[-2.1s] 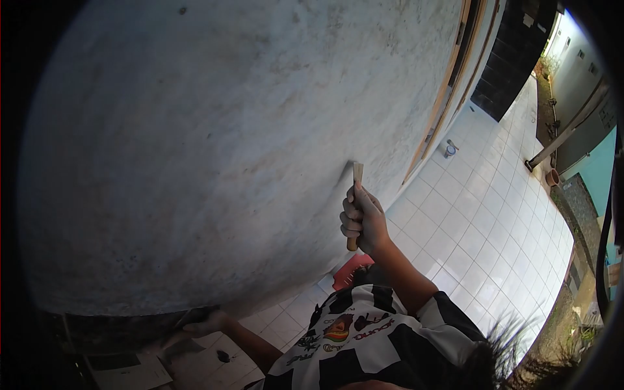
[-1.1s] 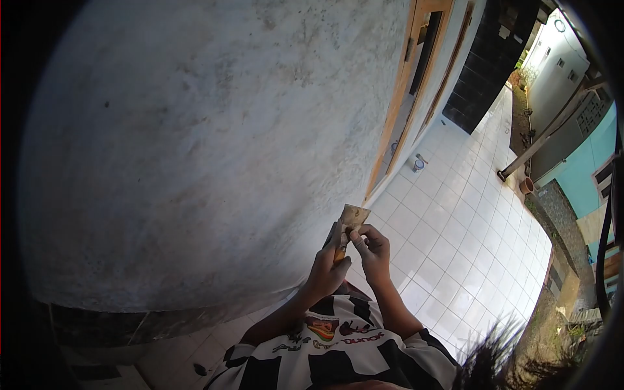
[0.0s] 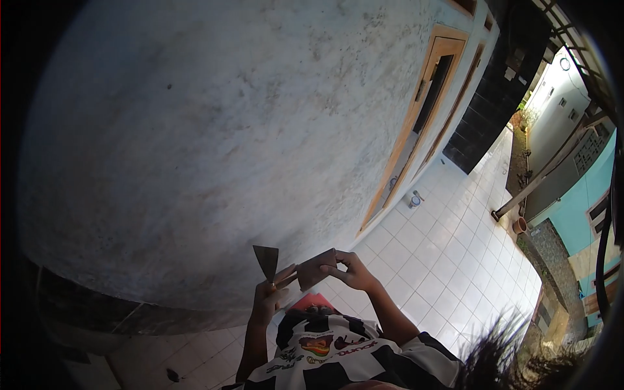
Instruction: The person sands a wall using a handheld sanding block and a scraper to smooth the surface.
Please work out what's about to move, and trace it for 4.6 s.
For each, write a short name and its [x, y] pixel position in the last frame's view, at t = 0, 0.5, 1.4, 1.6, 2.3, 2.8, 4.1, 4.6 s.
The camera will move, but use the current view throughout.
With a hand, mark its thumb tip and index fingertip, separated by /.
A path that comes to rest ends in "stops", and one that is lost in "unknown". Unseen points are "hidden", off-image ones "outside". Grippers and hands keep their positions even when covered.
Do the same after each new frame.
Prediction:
wooden-handled metal scraper: [269, 276] [152, 377] hidden hidden hidden hidden [218, 312] [341, 250]
brown sandpaper sanding block: [317, 269] [388, 172] [362, 160] [346, 170] [344, 172] [359, 165] [385, 204] [355, 246]
left hand: [283, 293]/[287, 272] [145, 364]/[148, 355] [133, 318]/[136, 313] [131, 300]/[135, 295] [100, 271]/[104, 266] [106, 279]/[110, 273] [215, 314]/[225, 308] [340, 263]/[344, 263]
right hand: [324, 269]/[323, 265] [386, 184]/[389, 185] [340, 165]/[350, 163] [337, 172]/[355, 164] [332, 179]/[347, 168] [352, 166]/[358, 169] [389, 209]/[384, 203] [355, 253]/[354, 252]

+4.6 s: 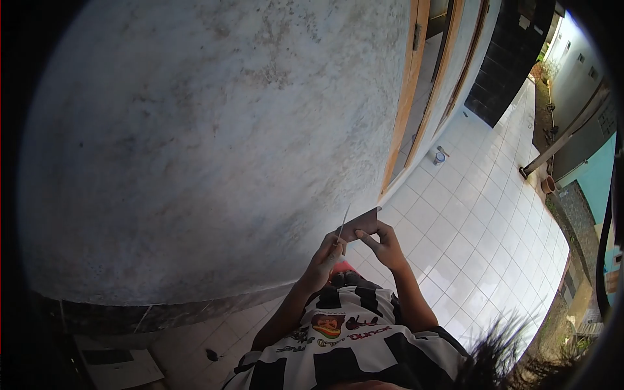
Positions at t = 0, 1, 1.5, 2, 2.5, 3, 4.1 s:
wooden-handled metal scraper: [341, 232] [334, 219] [330, 193] [325, 194] [281, 217] [276, 231] [270, 239]
brown sandpaper sanding block: [358, 225] [318, 240] [269, 291] [218, 340] [145, 337] [140, 328] [136, 330]
left hand: [340, 246]/[346, 245] [301, 248]/[317, 245] [279, 295]/[276, 290] [221, 326]/[215, 319] [156, 313]/[146, 319] [152, 309]/[141, 306] [144, 307]/[129, 307]
right hand: [359, 233]/[359, 231] [341, 241]/[345, 234] [334, 195]/[326, 208] [329, 192]/[318, 208] [283, 217]/[274, 233] [271, 238]/[264, 240] [266, 223]/[266, 235]

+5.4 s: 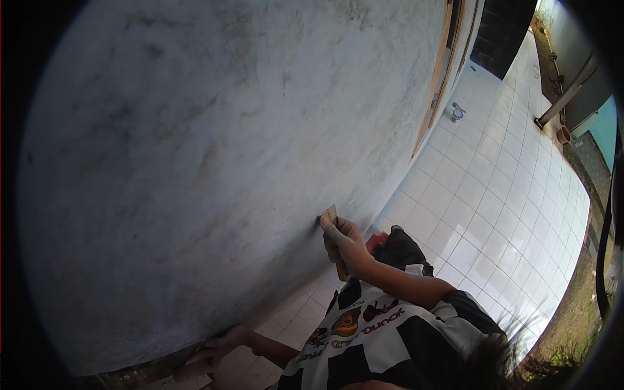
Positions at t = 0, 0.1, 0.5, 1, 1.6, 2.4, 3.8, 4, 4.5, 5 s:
wooden-handled metal scraper: [336, 242] [339, 235] [341, 211] [343, 204] [348, 198] [340, 209] [346, 199] [342, 211] [340, 205] [338, 206]
left hand: [203, 339]/[184, 348] [203, 340]/[185, 349] [202, 344]/[188, 357] [203, 340]/[186, 348] [205, 340]/[188, 348] [204, 342]/[184, 346] [212, 356]/[193, 363] [210, 355]/[190, 363] [209, 351]/[185, 357] [207, 352]/[187, 357]
right hand: [323, 217]/[329, 234] [327, 210]/[331, 226] [330, 213]/[336, 212] [330, 205]/[342, 197] [331, 203]/[345, 194] [323, 212]/[338, 209] [331, 204]/[342, 203] [329, 214]/[343, 211] [330, 208]/[341, 201] [328, 210]/[340, 202]

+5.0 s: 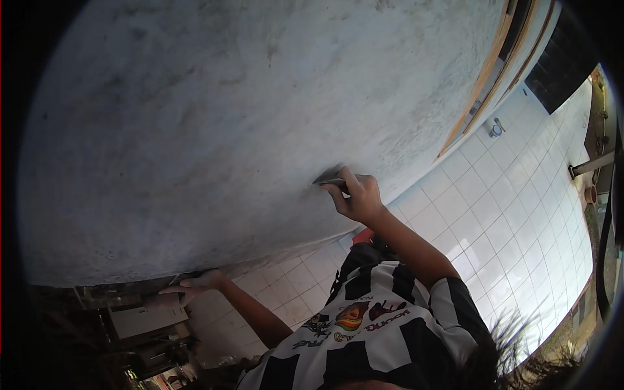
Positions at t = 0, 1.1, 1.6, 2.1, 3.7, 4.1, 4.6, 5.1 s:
wooden-handled metal scraper: [336, 183] [338, 183] [335, 186] [335, 186] [337, 183] [343, 177] [340, 186] [334, 203]
right hand: [326, 184]/[340, 179] [326, 185]/[340, 179] [324, 188]/[337, 182] [324, 189]/[337, 182] [326, 185]/[340, 182] [328, 180]/[341, 178] [323, 186]/[334, 183] [323, 181]/[324, 198]

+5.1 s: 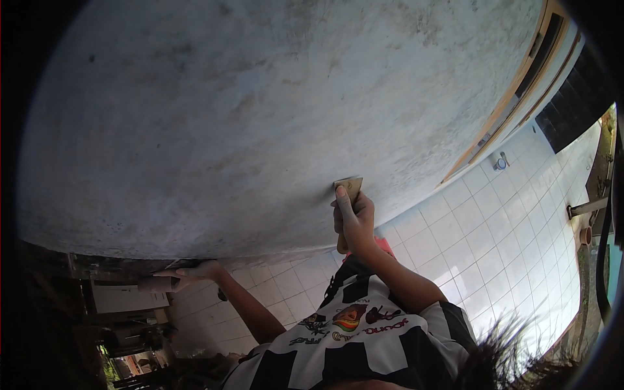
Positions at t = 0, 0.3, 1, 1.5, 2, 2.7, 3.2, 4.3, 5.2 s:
wooden-handled metal scraper: [346, 213] [344, 218] [338, 226] [339, 218] [333, 226] [332, 223] [327, 230] [325, 236] [324, 236]
right hand: [339, 190]/[337, 206] [337, 194]/[334, 211] [333, 196]/[331, 212] [335, 193]/[330, 212] [335, 195]/[329, 213] [341, 191]/[333, 210] [338, 193]/[329, 213] [335, 197]/[327, 215] [334, 199]/[326, 218]

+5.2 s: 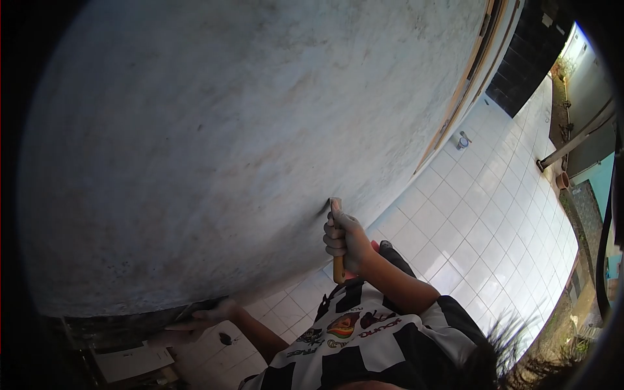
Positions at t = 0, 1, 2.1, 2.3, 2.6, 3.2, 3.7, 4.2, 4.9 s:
wooden-handled metal scraper: [337, 239] hidden [345, 226] [343, 229] [343, 232] [343, 232] [345, 235] [349, 224] [348, 231]

